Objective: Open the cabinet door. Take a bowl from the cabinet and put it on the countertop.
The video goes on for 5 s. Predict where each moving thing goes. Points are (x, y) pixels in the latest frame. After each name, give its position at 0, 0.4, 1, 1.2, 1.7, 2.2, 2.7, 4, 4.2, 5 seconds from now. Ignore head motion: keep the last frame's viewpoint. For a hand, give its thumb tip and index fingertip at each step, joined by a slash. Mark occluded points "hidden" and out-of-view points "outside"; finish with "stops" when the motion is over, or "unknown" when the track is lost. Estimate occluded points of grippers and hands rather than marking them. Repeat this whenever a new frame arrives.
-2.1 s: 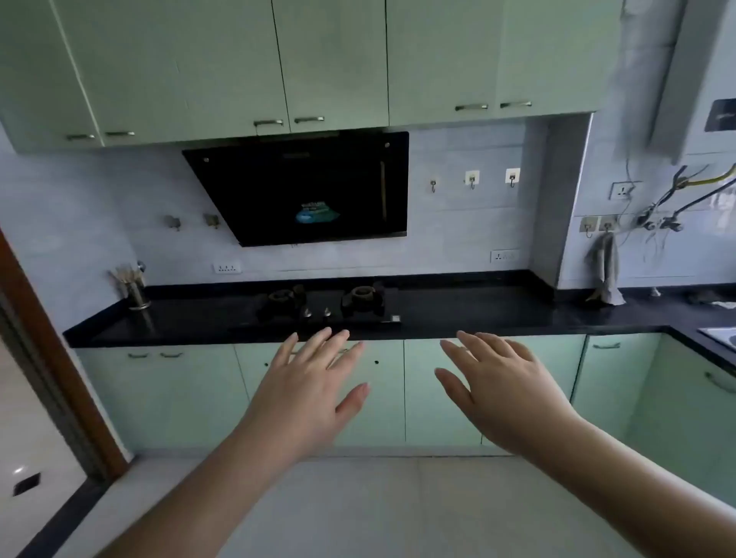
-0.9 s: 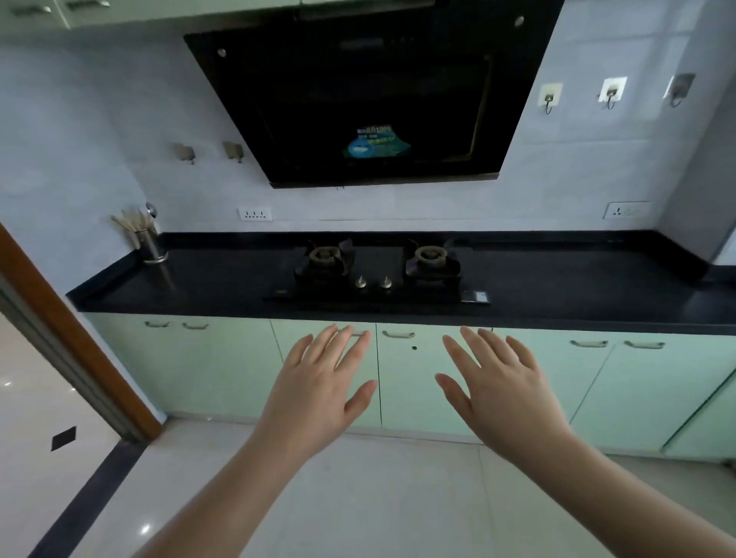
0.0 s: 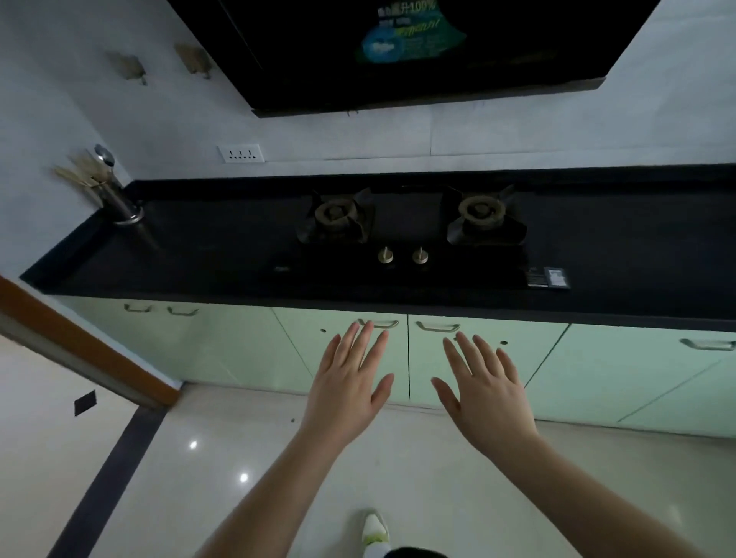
light green cabinet door: (345, 357) (345, 357) (345, 357) (345, 357) (341, 360) (339, 364) (325, 373) (316, 377) (306, 385) (264, 397)
light green cabinet door: (477, 366) (477, 366) (477, 366) (477, 366) (487, 369) (488, 368) (514, 396) (566, 414) (553, 414) (551, 423)
left hand: (390, 372)/(380, 334) (377, 371)/(378, 340) (392, 355)/(390, 327) (393, 355)/(392, 328) (394, 345)/(393, 323) (390, 363)/(373, 361) (359, 393)/(343, 398) (344, 424)/(343, 406) (321, 429)/(321, 421) (222, 460)/(221, 443)
right hand: (438, 378)/(455, 352) (406, 375)/(425, 352) (416, 350)/(422, 323) (415, 341)/(423, 318) (413, 349)/(428, 347) (414, 353)/(433, 384) (450, 406)/(470, 428) (555, 467)/(557, 446) (509, 446)/(511, 424) (363, 433)/(370, 412)

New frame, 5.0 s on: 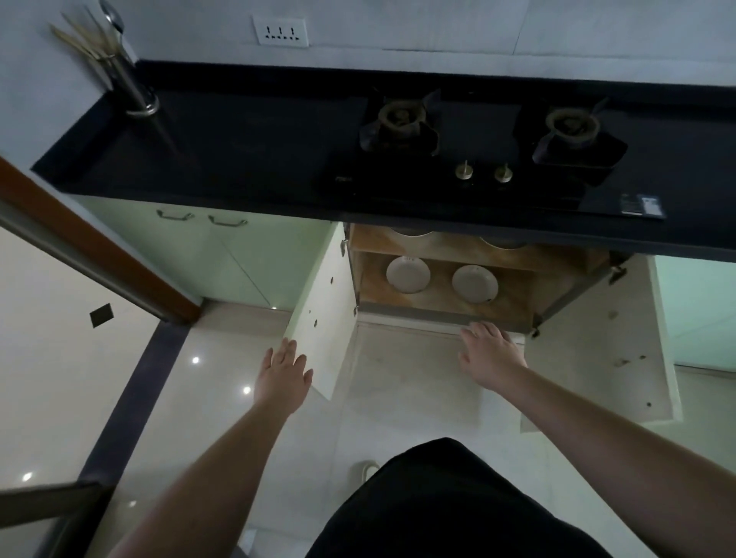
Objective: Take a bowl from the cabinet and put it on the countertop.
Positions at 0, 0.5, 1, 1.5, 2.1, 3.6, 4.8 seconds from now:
light green cabinet door: (325, 313) (331, 309) (349, 286) stops
left hand: (309, 367)/(301, 352) (326, 343)/(318, 325) (358, 319)/(350, 298) (392, 284)/(380, 269) (404, 277)/(392, 263) (402, 249)/(396, 241) (395, 248)/(397, 249)
right hand: (461, 348)/(462, 329) (447, 341)/(451, 316) (444, 322)/(454, 285) (444, 290)/(451, 260) (436, 280)/(442, 257) (419, 269)/(429, 256) (452, 252)/(448, 252)

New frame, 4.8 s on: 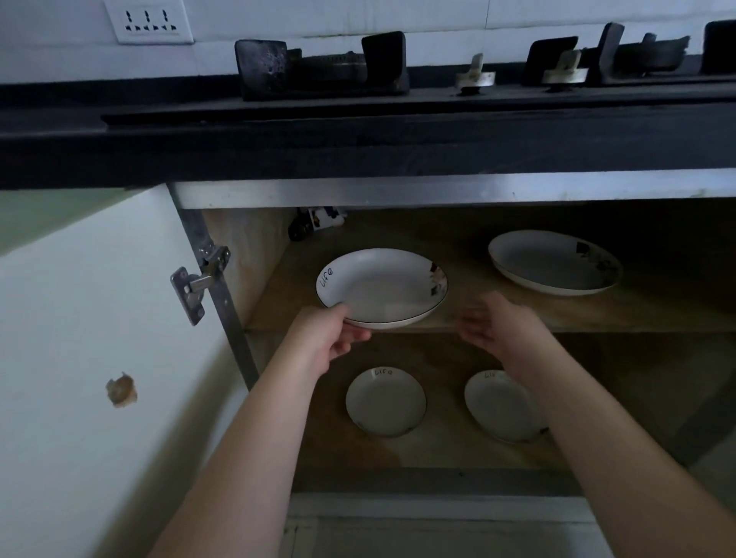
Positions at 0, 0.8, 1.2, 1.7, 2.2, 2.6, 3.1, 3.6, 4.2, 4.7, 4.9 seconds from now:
white shallow bowl with Life lettering and cat print: (382, 288) (405, 318) (410, 313) (481, 297) hidden hidden hidden hidden hidden hidden hidden
left hand: (346, 312)/(352, 314) (331, 331)/(333, 330) (338, 336)/(342, 347) (327, 400)/(350, 401) unknown
right hand: (476, 298)/(466, 304) (468, 303)/(460, 314) (472, 309)/(465, 317) (617, 353)/(569, 336) unknown

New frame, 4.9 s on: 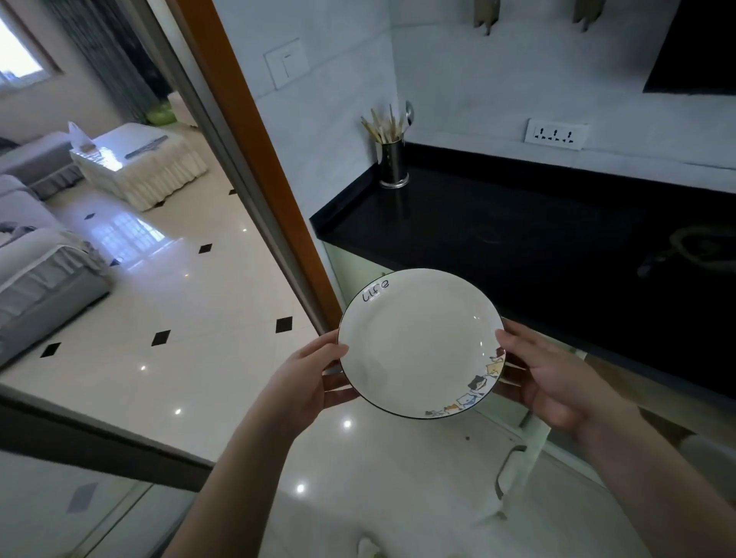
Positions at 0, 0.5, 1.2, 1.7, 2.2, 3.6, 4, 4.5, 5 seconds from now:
white shallow bowl with Life lettering and cat print: (422, 343) (363, 262) (384, 213) (382, 204) (386, 203) stops
left hand: (346, 352)/(359, 334) (311, 264)/(322, 254) (349, 209)/(356, 203) (351, 201)/(355, 202) (359, 200)/(362, 201) (364, 203)/(370, 201) (364, 202)/(367, 202) (364, 214)/(365, 211) (354, 187)/(356, 181)
right hand: (491, 334)/(478, 322) (414, 253)/(406, 247) (424, 216)/(420, 210) (414, 201)/(415, 200) (412, 202)/(416, 203) (416, 213)/(415, 213) (415, 209)/(416, 211) (413, 204)/(424, 199) (378, 192)/(390, 187)

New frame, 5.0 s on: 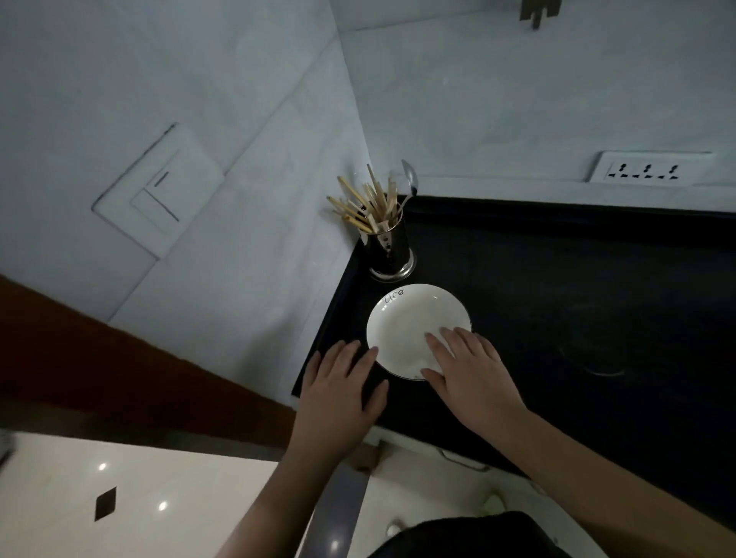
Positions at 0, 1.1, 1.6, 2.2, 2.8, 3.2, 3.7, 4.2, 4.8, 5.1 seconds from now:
right hand: (426, 370)/(431, 336) outside unknown

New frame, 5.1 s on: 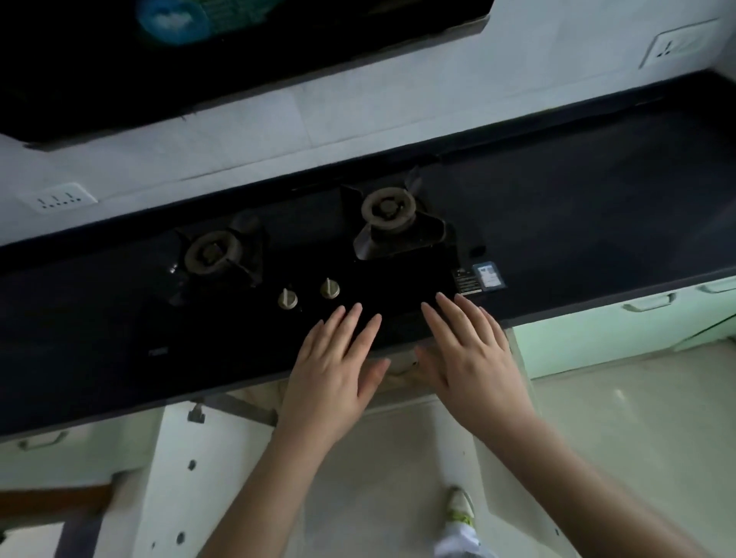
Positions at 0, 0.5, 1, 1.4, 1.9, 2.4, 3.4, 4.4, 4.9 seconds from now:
white shallow bowl with Life lettering and cat print: hidden hidden hidden (376, 338) (376, 338) (376, 338) (381, 320) (380, 351) (371, 355)
left hand: (383, 358)/(373, 318) (364, 419)/(357, 390) (379, 400)/(369, 379) (377, 376)/(369, 359) (375, 369)/(368, 351) (376, 365)/(370, 350) (363, 327)/(362, 323) (351, 353)/(346, 336) (342, 363)/(339, 347)
right hand: (421, 345)/(432, 307) (400, 415)/(404, 380) (399, 400)/(403, 373) (397, 371)/(401, 352) (394, 368)/(396, 349) (394, 364)/(394, 348) (409, 345)/(407, 335) (412, 346)/(410, 342) (407, 346)/(404, 333)

